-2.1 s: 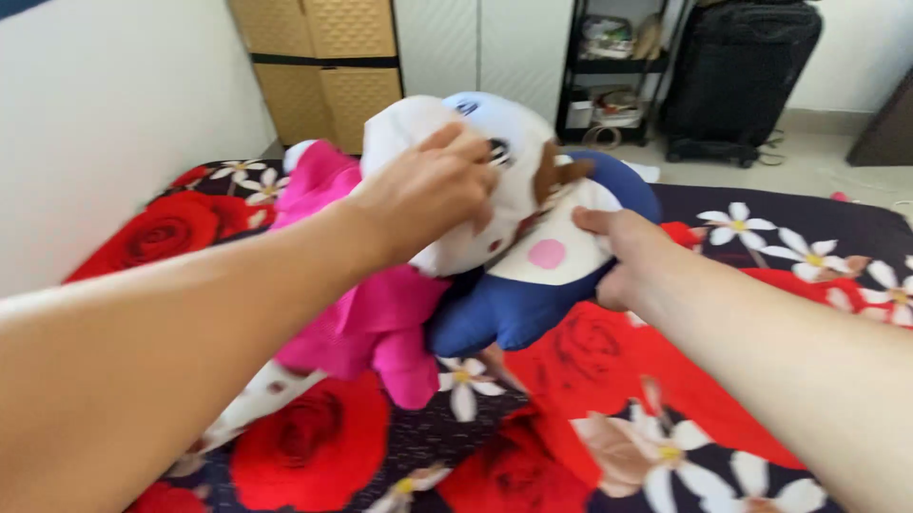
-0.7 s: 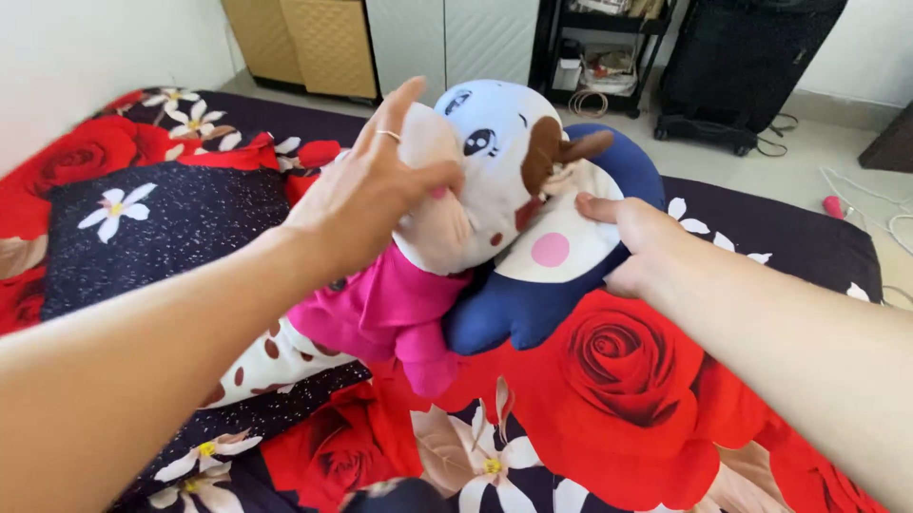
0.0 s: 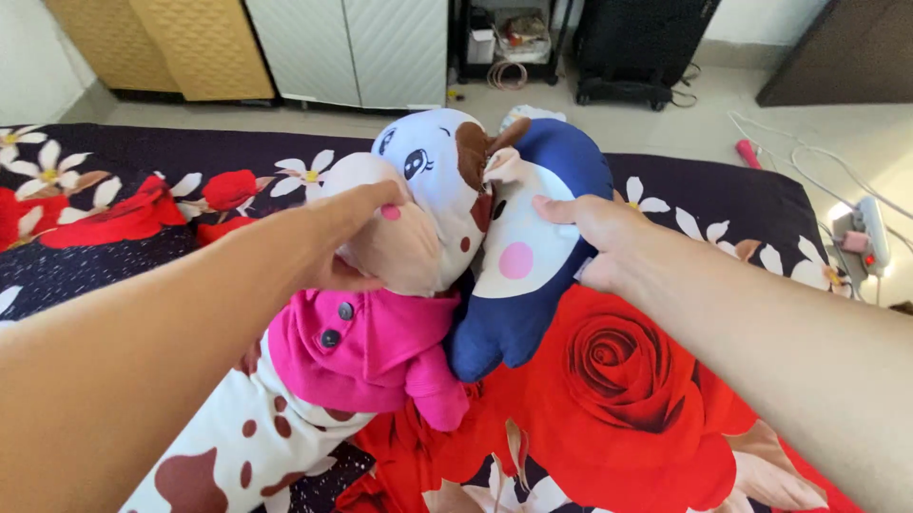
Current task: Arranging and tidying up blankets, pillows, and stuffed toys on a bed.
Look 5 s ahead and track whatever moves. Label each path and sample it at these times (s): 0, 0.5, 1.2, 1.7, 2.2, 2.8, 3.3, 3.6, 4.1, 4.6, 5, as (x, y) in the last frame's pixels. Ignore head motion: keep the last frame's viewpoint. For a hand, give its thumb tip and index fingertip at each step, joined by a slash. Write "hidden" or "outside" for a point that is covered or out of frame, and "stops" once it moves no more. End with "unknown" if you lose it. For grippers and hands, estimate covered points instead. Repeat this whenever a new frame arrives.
cow plush in pink jacket: (364, 313) (404, 287) (573, 276) (850, 330) outside outside outside outside hidden hidden hidden
navy and white penguin plush: (531, 249) (578, 256) (808, 292) outside outside outside outside hidden hidden hidden hidden
left hand: (400, 204)/(356, 221) (467, 175)/(443, 181) (741, 183)/(666, 180) outside outside outside outside outside/(848, 157) (627, 133)/(580, 144) (271, 169)/(253, 185) (148, 204)/(129, 221)
right hand: (534, 202)/(532, 197) (589, 197)/(580, 203) outside/(874, 230) outside outside outside outside outside (702, 134)/(693, 131) (320, 144)/(335, 144) (168, 156)/(198, 161)

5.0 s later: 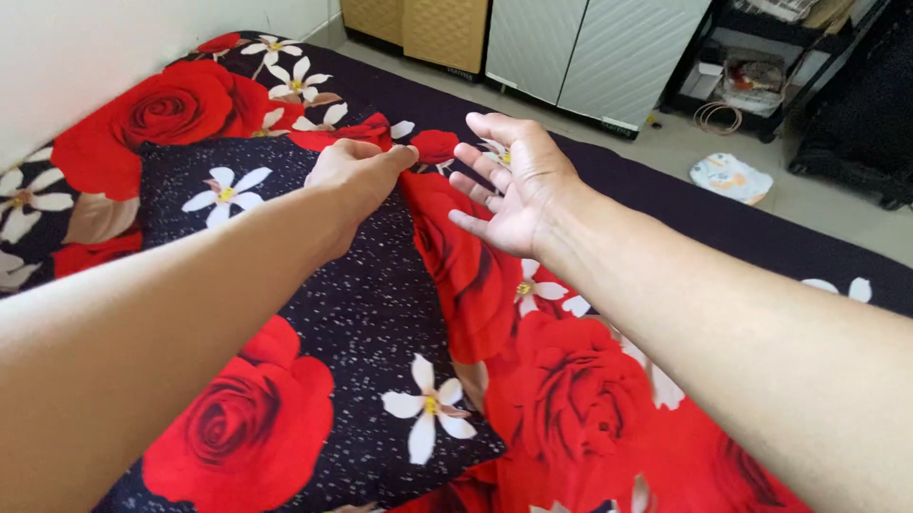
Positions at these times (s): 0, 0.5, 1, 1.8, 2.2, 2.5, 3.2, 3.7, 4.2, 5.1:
left hand: (411, 153)/(379, 161) (471, 62)/(397, 59) outside/(297, 16) unknown
right hand: (470, 118)/(471, 128) (538, 29)/(549, 58) unknown

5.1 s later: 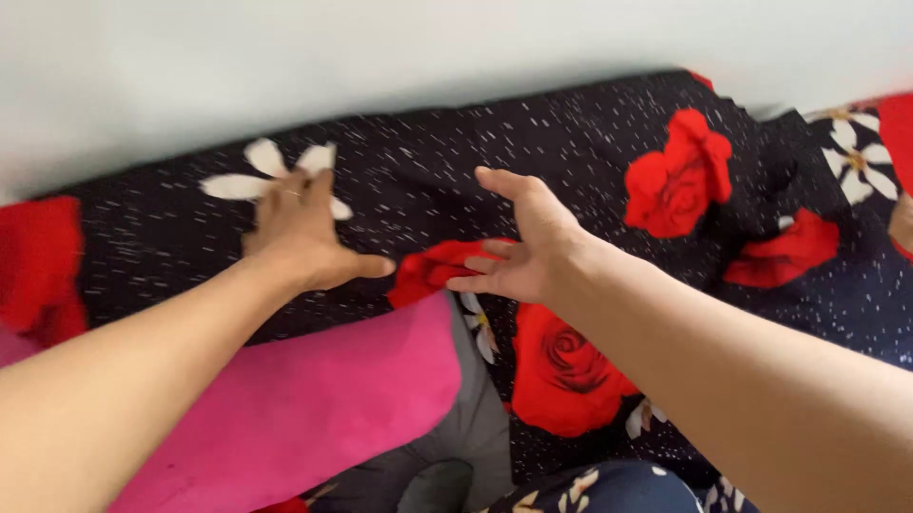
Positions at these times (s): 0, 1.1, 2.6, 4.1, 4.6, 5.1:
long dark rose-print bolster: (392, 214) (248, 284) hidden hidden hidden hidden
left hand: (388, 273)/(322, 165) (399, 112)/(391, 94) unknown
right hand: (479, 175)/(521, 205) (530, 247)/(582, 67) unknown

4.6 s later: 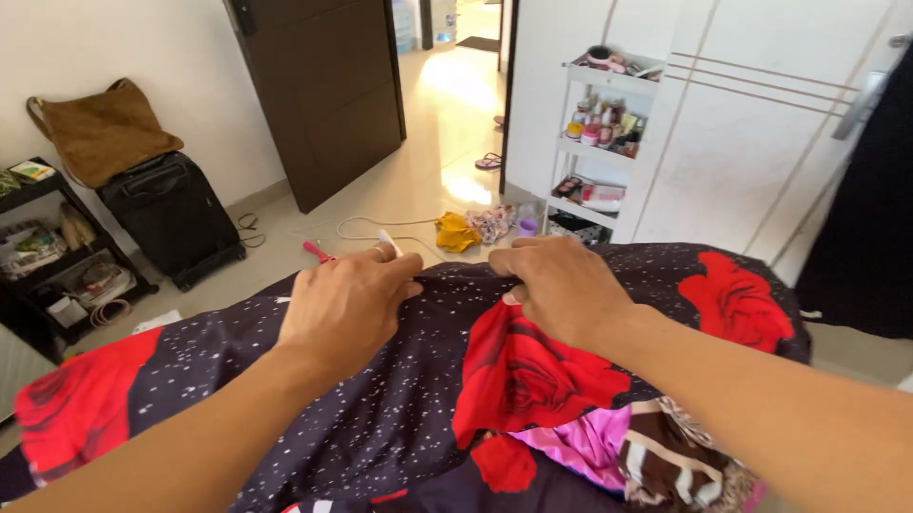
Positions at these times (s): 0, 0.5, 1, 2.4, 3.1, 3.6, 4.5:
long dark rose-print bolster: (428, 370) (435, 266) (426, 174) (478, 150) (478, 150) (478, 150) hidden
left hand: (414, 285)/(407, 280) (419, 197)/(412, 198) (427, 129)/(424, 128) (461, 135)/(453, 122) (428, 110)/(408, 96) (321, 137)/(292, 125) outside
right hand: (510, 297)/(511, 277) (492, 211)/(483, 193) (484, 141)/(480, 134) (530, 143)/(537, 134) (469, 121)/(475, 97) (364, 135)/(372, 104) outside

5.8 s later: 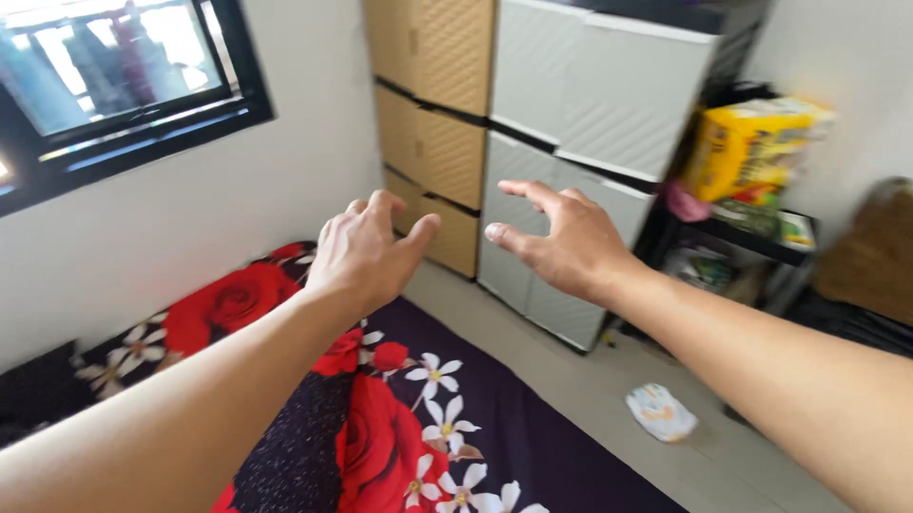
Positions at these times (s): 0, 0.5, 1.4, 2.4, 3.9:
left hand: (434, 219)/(392, 206) (359, 170)/(325, 176) (266, 153)/(233, 168) (197, 193)/(164, 222) (233, 278)/(221, 319)
right hand: (493, 235)/(508, 185) (388, 185)/(395, 150) (299, 138)/(290, 121) (232, 159)/(197, 156) (234, 229)/(198, 243)

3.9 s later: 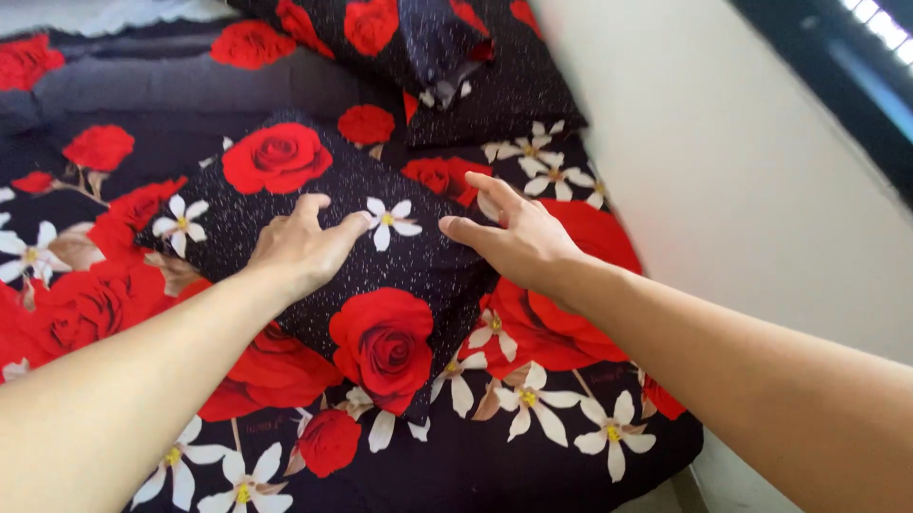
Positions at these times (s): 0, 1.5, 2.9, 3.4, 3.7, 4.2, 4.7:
dark rose-print pillow: (335, 249) (335, 249) (379, 261) (409, 277) (373, 271) (299, 277) (234, 331)
left hand: (366, 219)/(317, 199) (393, 317)/(386, 340) (327, 263)/(325, 263) (251, 246)/(238, 269) (162, 266)/(136, 277) outside outside
right hand: (444, 228)/(474, 175) (467, 300)/(478, 298) (419, 254)/(454, 275) (347, 241)/(375, 268) (319, 267)/(331, 272) (188, 256)/(222, 250) (96, 323)/(137, 306)

